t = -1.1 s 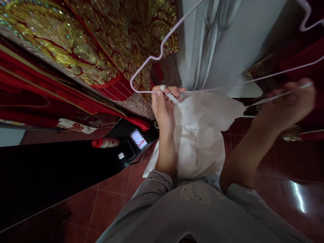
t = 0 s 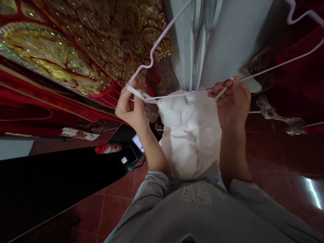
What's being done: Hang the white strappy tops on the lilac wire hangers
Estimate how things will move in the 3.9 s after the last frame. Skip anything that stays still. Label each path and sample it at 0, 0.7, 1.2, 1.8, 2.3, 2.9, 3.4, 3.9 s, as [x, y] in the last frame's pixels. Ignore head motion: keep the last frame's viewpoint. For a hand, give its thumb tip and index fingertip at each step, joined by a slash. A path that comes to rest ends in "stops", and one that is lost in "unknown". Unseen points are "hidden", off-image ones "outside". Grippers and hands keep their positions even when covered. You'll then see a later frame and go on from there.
lilac wire hanger: [223, 47] [222, 48] [230, 45] [220, 45] [216, 45] [213, 44] [217, 49] [225, 45]
white strappy top: [189, 132] [189, 133] [192, 134] [192, 132] [197, 130] [193, 131] [188, 134] [188, 134]
left hand: [139, 89]/[134, 84] [149, 74]/[136, 77] [146, 63]/[142, 70] [158, 89]/[161, 92] [154, 91]/[158, 95] [154, 88]/[158, 95] [160, 95]/[167, 98] [146, 84]/[153, 81]
right hand: [236, 76]/[227, 89] [240, 74]/[226, 89] [244, 77]/[231, 88] [231, 80]/[227, 84] unknown

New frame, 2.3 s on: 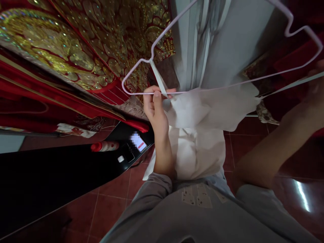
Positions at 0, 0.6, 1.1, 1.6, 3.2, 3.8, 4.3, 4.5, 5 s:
lilac wire hanger: [222, 46] [218, 46] [223, 51] [230, 47] [217, 48] [211, 46] [212, 48] [217, 49] [227, 43]
white strappy top: [198, 130] [194, 131] [189, 134] [189, 134] [195, 135] [195, 133] [195, 131] [196, 133] [194, 135]
left hand: [158, 89]/[160, 93] [157, 86]/[160, 93] [163, 93]/[169, 97] [151, 81]/[158, 79] [169, 88]/[175, 95] [166, 89]/[172, 93] [166, 87]/[174, 93] [168, 86]/[175, 94] [161, 94]/[161, 92]

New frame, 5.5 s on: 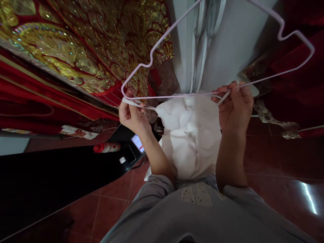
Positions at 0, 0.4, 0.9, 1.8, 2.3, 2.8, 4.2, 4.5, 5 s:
lilac wire hanger: [217, 49] [222, 48] [220, 49] [218, 47] [211, 44] [210, 46] [217, 50] [215, 48] [218, 48]
left hand: [130, 98]/[132, 96] [121, 90]/[119, 89] [157, 73]/[145, 69] [153, 80]/[155, 84] [151, 82]/[153, 86] [155, 81]/[156, 87] [157, 95]/[164, 104] [148, 70]/[151, 69] [122, 89]/[129, 93]
right hand: [234, 85]/[228, 89] [239, 82]/[232, 88] [236, 81]/[228, 88] [277, 86]/[281, 80] outside/[300, 61] [265, 63]/[291, 41] [223, 82]/[212, 93] stops

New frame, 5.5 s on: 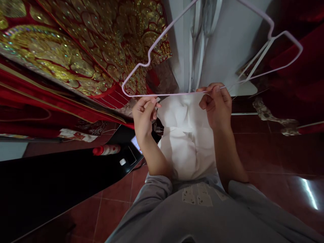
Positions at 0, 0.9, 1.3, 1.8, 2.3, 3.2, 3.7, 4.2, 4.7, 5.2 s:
lilac wire hanger: [211, 47] [201, 47] [201, 46] [200, 44] [215, 44] [220, 47] [223, 46] [225, 47] [223, 46] [220, 48]
white strappy top: [186, 134] [192, 133] [193, 133] [193, 131] [190, 136] stops
left hand: [158, 97]/[156, 100] [152, 84]/[161, 91] [153, 85]/[160, 93] [154, 88]/[163, 93] [161, 89]/[168, 93] [150, 107]/[151, 116] [137, 99]/[134, 90] [141, 85]/[133, 77] [153, 74]/[154, 68] [156, 65]/[144, 68]
right hand: [218, 85]/[208, 94] [243, 84]/[245, 83] [231, 87]/[233, 86] [296, 65]/outside [227, 82]/[221, 89] [235, 80]/[228, 89] [237, 80]/[230, 88] [235, 80]/[227, 88] [237, 78]/[227, 89] [233, 77]/[225, 89]

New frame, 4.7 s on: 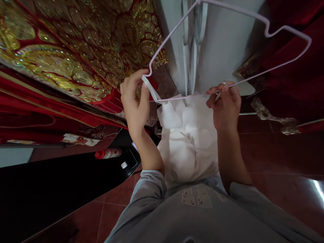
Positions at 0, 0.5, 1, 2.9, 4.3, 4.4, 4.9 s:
lilac wire hanger: [213, 53] [210, 54] [210, 51] [201, 52] [212, 52] [214, 52] [205, 54]
left hand: [148, 81]/[149, 75] [150, 73]/[139, 76] [149, 95]/[151, 92] [147, 91]/[151, 96] [113, 95]/[113, 86] [123, 98]/[121, 91] [147, 97]/[157, 105]
right hand: [228, 82]/[220, 92] [224, 80]/[218, 92] [224, 81]/[216, 91] [260, 84]/[245, 98] [217, 86]/[210, 98] [217, 87]/[210, 98] [222, 88]/[214, 94]

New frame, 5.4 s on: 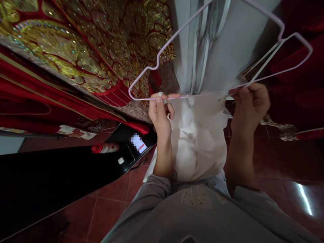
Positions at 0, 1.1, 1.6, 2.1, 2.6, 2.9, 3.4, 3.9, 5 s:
lilac wire hanger: [221, 51] [222, 49] [230, 50] [226, 51] [227, 52] [232, 51] [227, 52] [219, 49] [221, 51]
left hand: [157, 94]/[165, 101] [158, 94]/[167, 100] [155, 96]/[155, 96] [137, 97]/[133, 90] [161, 73]/[156, 74] [154, 69]/[154, 84] [159, 90]/[166, 93] [154, 86]/[160, 92] [157, 90]/[163, 96]
right hand: [243, 88]/[244, 90] [239, 92]/[240, 90] [231, 86]/[222, 97] [229, 87]/[219, 98] [230, 86]/[220, 98] [239, 82]/[223, 96] [233, 83]/[225, 90] [294, 62]/[293, 55] [229, 90]/[225, 87]

